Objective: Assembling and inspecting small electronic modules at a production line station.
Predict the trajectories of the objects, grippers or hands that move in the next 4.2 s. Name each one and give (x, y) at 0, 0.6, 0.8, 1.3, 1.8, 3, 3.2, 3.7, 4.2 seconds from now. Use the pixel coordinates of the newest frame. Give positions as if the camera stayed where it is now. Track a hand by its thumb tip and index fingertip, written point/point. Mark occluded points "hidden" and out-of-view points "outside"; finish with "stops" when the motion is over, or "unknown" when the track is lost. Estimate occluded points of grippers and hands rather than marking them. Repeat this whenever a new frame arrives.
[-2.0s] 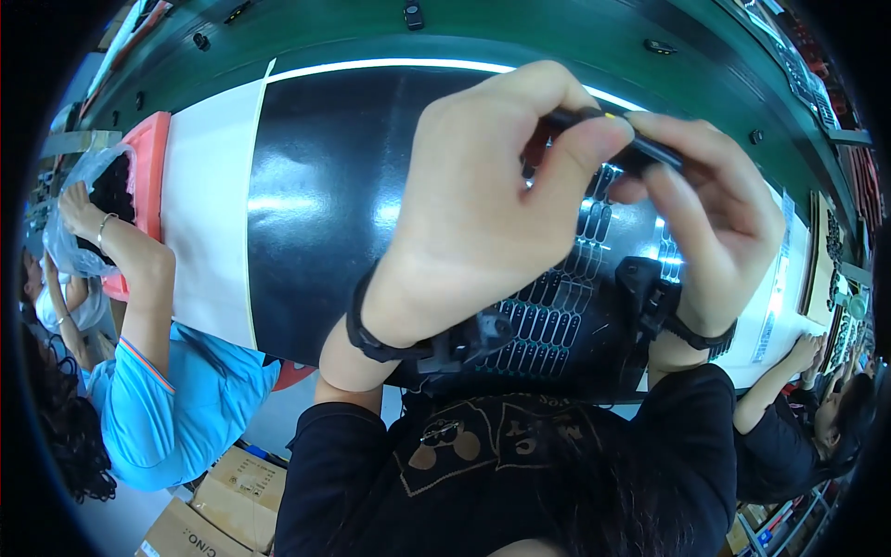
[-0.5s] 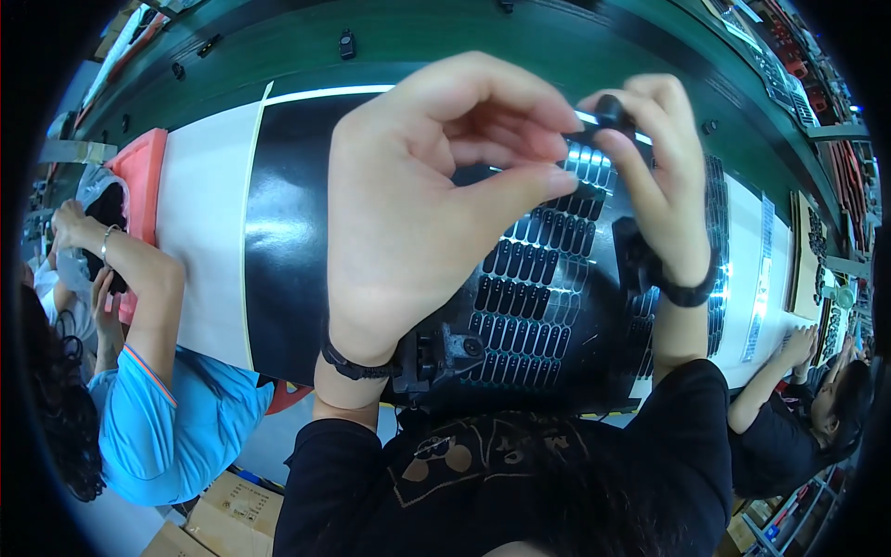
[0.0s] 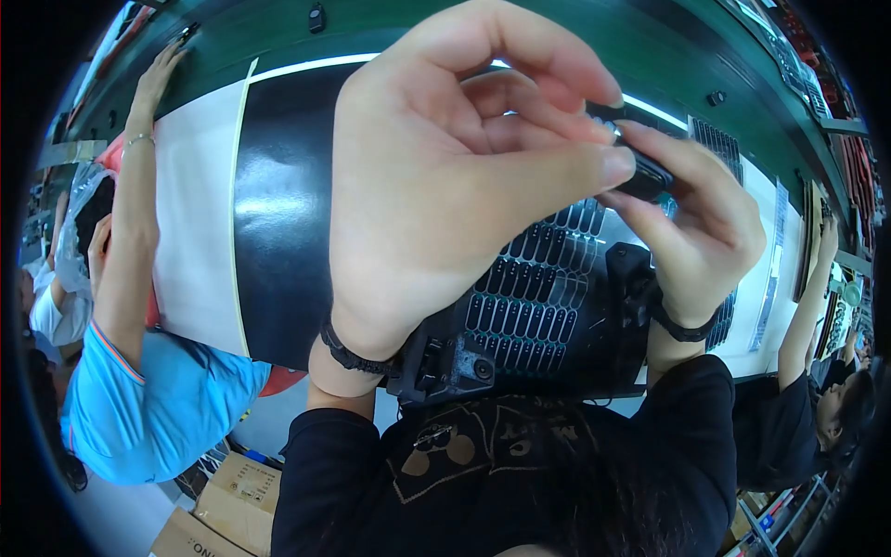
small black electronic module: (640, 170) (745, 281) (758, 303) (762, 269) (660, 86) hidden hidden hidden outside
small black electronic module: (716, 97) (716, 97) (716, 97) (716, 97) hidden hidden hidden hidden (624, 36)
clear sheet of black oval stickers: (535, 285) (535, 285) (535, 285) (535, 285) (535, 285) (597, 223) (604, 235) (617, 272) (626, 252)
black oval sticker: (643, 173) (716, 255) (728, 274) (742, 260) hidden hidden hidden hidden hidden
left hand: (585, 166)/(573, 69) (685, 246)/(703, 202) (696, 255)/(714, 224) (698, 196)/(701, 179) (619, 118)/(606, 102) (622, 184)/(638, 162) (630, 183)/(642, 168) (646, 221)/(655, 213) (623, 169)/(649, 116)
right hand: (615, 197)/(631, 127) (677, 258)/(710, 207) (689, 273)/(723, 225) (710, 263)/(742, 214) (654, 107)/(639, 71) (647, 167)/(662, 162) (646, 168)/(662, 165) (643, 192)/(655, 188) (629, 42)/(629, 16)

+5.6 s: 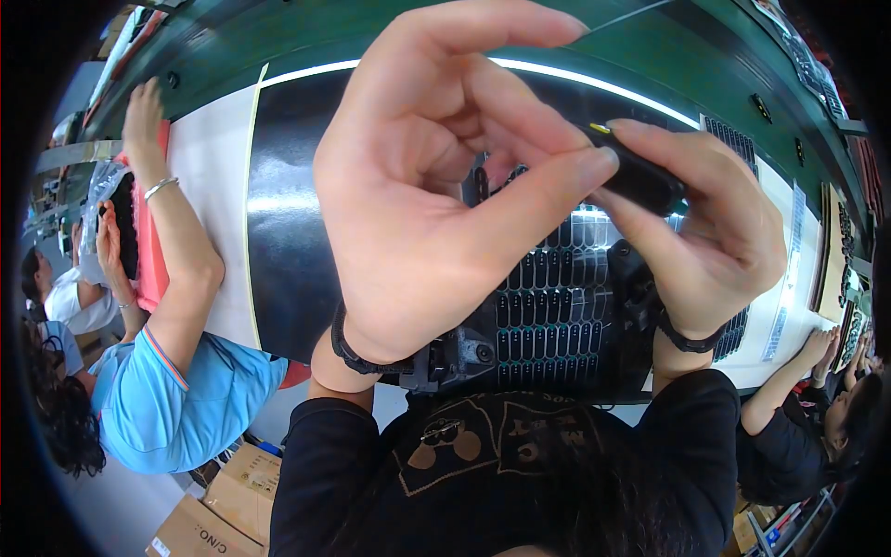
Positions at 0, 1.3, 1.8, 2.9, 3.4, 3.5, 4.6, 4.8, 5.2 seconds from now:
small black electronic module: (633, 170) (558, 148) outside stops
small black electronic module: (760, 106) (760, 106) hidden (627, 123) (624, 183) (625, 198) (625, 170) (613, 165) (581, 153)
black oval sticker: (640, 182) (564, 162) hidden hidden hidden hidden hidden hidden hidden
black oval sticker: hidden hidden hidden (586, 162) (624, 200) (626, 216) (635, 188) (631, 179) (577, 162)
black oval sticker: hidden (587, 42) outside outside (557, 2) (581, 25) (587, 47) (640, 62) (577, 5)
right hand: (608, 197)/(629, 132) (589, 158)/(574, 132) (683, 41)/(694, 23) (623, 136)/(625, 96) (604, 224)/(639, 160) (605, 237)/(643, 176) (617, 217)/(641, 151) (624, 206)/(641, 145) (620, 163)/(607, 130)

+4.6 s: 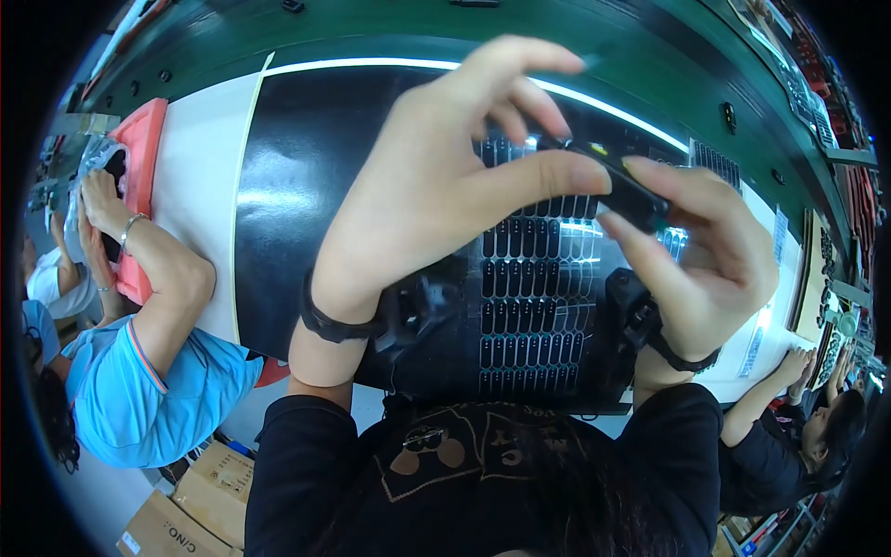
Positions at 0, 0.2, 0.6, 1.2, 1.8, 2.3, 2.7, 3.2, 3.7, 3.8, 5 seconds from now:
small black electronic module: (621, 182) (614, 179) (582, 163) outside stops
small black electronic module: (728, 116) (728, 116) (728, 116) (704, 94) (648, 71) (652, 173) (643, 208) (648, 218) (636, 222) (638, 211) (618, 29)
black oval sticker: (629, 201) (627, 191) (573, 172) hidden hidden hidden hidden hidden hidden hidden hidden
black oval sticker: (593, 60) (645, 79) (588, 19) (586, 118) (571, 164) (643, 212) (640, 213) (649, 228) (642, 236) (654, 230) hidden
left hand: (549, 154)/(570, 48) (589, 201)/(604, 78) (568, 157)/(570, 62) (542, 133)/(543, 108) (543, 181)/(539, 151) (585, 210)/(577, 165) (580, 209)/(572, 180) (596, 227)/(584, 201) (596, 224)/(584, 184) (594, 219)/(580, 181) (577, 195)/(582, 182)
right hand: (610, 228)/(639, 164) (618, 217)/(639, 159) (616, 176)/(605, 143) (697, 86)/(723, 87) (634, 79)/(635, 79) (635, 194)/(650, 144) (620, 235)/(646, 175) (624, 245)/(649, 186) (625, 248)/(646, 192) (631, 243)/(656, 189) (627, 163)/(632, 146)

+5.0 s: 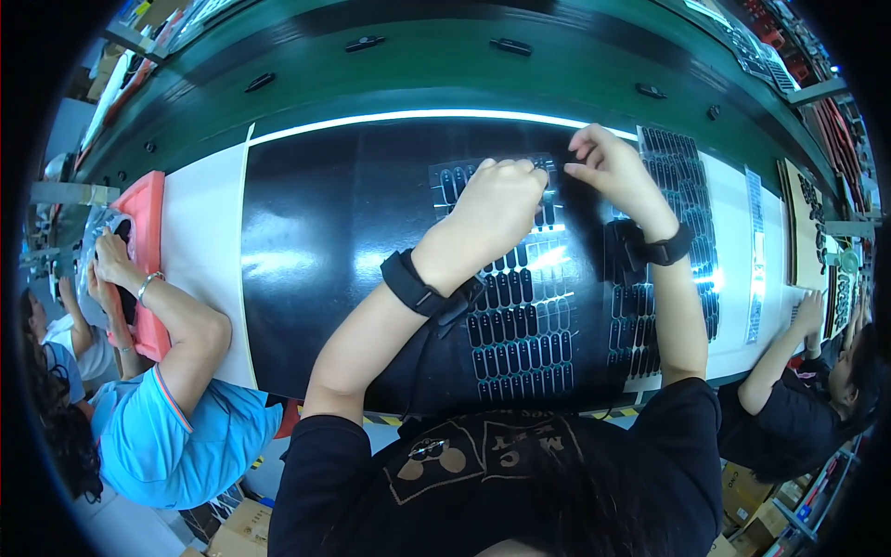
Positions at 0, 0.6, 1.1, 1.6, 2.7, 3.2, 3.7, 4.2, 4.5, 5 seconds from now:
small black electronic module: (650, 91) (650, 91) (650, 91) (606, 74) (475, 145) (468, 163) (480, 163) (526, 104) (493, 55) (493, 55)
small black electronic module: (714, 111) (714, 111) (714, 111) (714, 111) (714, 111) (714, 111) (714, 111) (714, 111) (684, 111) (615, 117)
clear sheet of black oval stickers: (512, 276) (519, 290) (527, 292) (504, 284) stops
black oval sticker: hidden hidden hidden (491, 193) (553, 199) (553, 206) (550, 187) hidden hidden hidden
black oval sticker: hidden hidden hidden hidden hidden hidden hidden (481, 166) (470, 150) (483, 166)
black oval sticker: hidden hidden hidden hidden (516, 103) (517, 123) (526, 107) (469, 64) (445, 58) (489, 76)
left hand: (533, 204)/(535, 192) (542, 213)/(547, 199) (551, 198)/(553, 190) (469, 189)/(464, 162) (500, 193)/(444, 84) (503, 195)/(460, 97) (520, 189)/(491, 92) (470, 156)/(454, 76) (449, 148)/(423, 66) (468, 180)/(452, 77)
right hand: (576, 164)/(577, 148) (558, 184)/(561, 171) (547, 186)/(558, 165) (597, 79)/(605, 65) (541, 227)/(552, 162) (540, 227)/(553, 172) (544, 209)/(544, 158) (558, 110)/(534, 92) (595, 68)/(595, 45) (596, 66)/(592, 57)

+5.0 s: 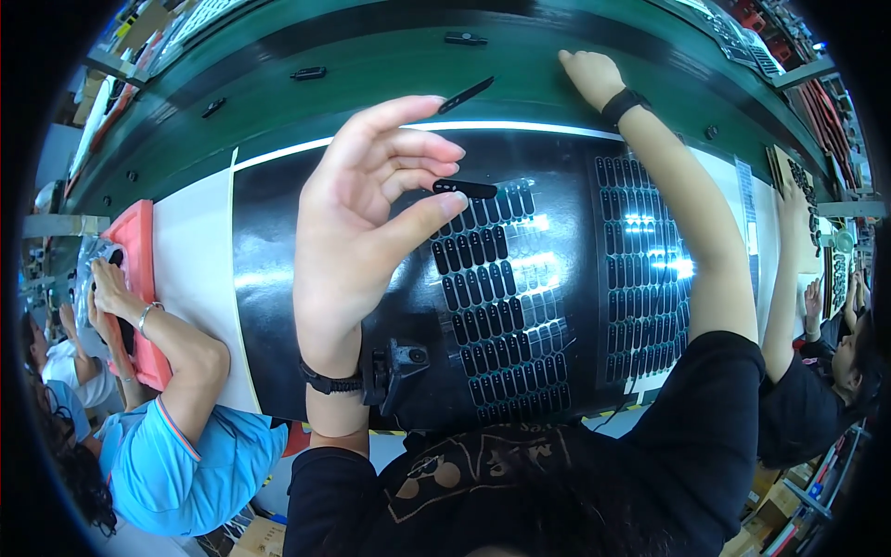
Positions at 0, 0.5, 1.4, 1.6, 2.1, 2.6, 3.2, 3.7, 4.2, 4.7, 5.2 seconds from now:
small black electronic module: (604, 124) (493, 158) (502, 216) (506, 213) (518, 204) (478, 150) (369, 85) stops
small black electronic module: (711, 132) (711, 132) (711, 132) (711, 132) (711, 132) (711, 132) (612, 111) (547, 106) (511, 240) (514, 233) (511, 212)
black oval sticker: (466, 189) (488, 223) (536, 223) (539, 222) (549, 213) hidden hidden hidden hidden hidden hidden
black oval sticker: (466, 95) (373, 53) hidden hidden (489, 95) (448, 77) (460, 159) (505, 212) (535, 235) (537, 231) (534, 219)
left hand: (451, 205)/(428, 98) (455, 220)/(360, 66) (496, 215)/(418, 76) (501, 215)/(439, 85) (476, 193)/(447, 90) (464, 173)/(439, 98) (459, 182)/(439, 154) (470, 211)/(439, 201) (477, 237)/(449, 228) (481, 223)/(458, 217) (489, 212)/(459, 205)
right hand: (578, 65)/(573, 57) (508, 173)/(505, 123) (533, 243)/(519, 181) (533, 241)/(520, 181) (534, 226)/(523, 170) (523, 136)/(501, 117) (641, 95)/(641, 85) (546, 119)/(552, 95) (537, 240)/(536, 182) (537, 239)/(536, 186) (534, 236)/(536, 177)

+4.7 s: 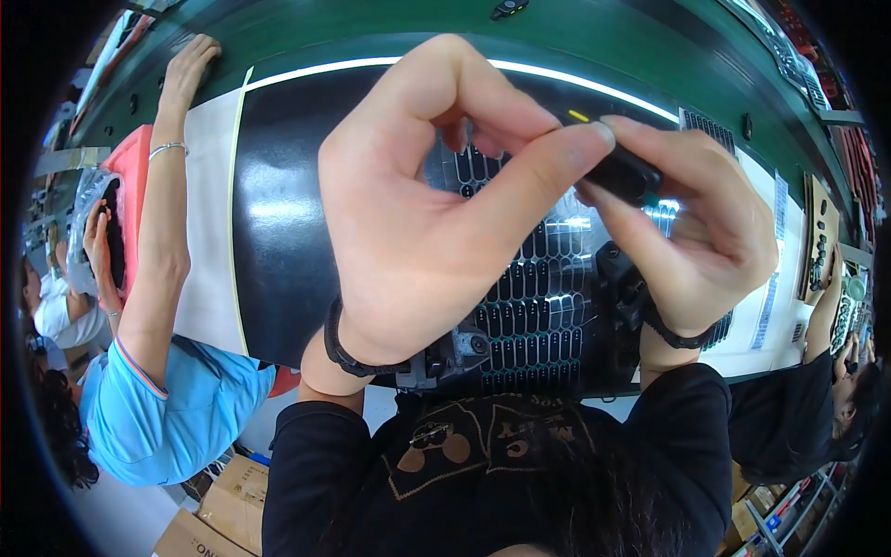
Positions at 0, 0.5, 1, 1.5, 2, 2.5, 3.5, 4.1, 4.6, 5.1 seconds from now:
small black electronic module: (615, 162) (612, 132) (631, 135) (581, 89) (499, 25) stops
small black electronic module: (746, 127) (746, 127) (746, 127) (746, 127) (746, 127) (746, 127) (746, 127) (746, 127) (746, 127) (623, 39)
clear sheet of black oval stickers: (532, 272) (532, 272) (532, 272) (532, 272) (532, 272) (537, 258) (537, 263) (547, 255) (545, 244) (545, 244)
black oval sticker: (617, 175) (616, 161) (645, 159) hidden hidden hidden hidden hidden hidden hidden
bunch of black oval stickers: hidden hidden hidden hidden hidden hidden hidden (582, 153) (599, 132) (585, 140)
left hand: (550, 152)/(529, 135) (563, 140)/(535, 119) (564, 124)/(536, 125) (526, 93)/(527, 106) (547, 142)/(549, 129) (561, 144)/(560, 134) (572, 138)/(571, 133) (587, 138)/(589, 125) (596, 132)/(603, 110) (563, 157)/(573, 12)
right hand: (606, 189)/(623, 123) (604, 184)/(623, 114) (628, 183)/(646, 113) (614, 123)/(605, 65) (594, 115)/(590, 73) (578, 137)/(580, 91) (580, 126)/(572, 86) (583, 119)/(580, 121) (588, 86)/(600, 97) (598, 40)/(622, 54)

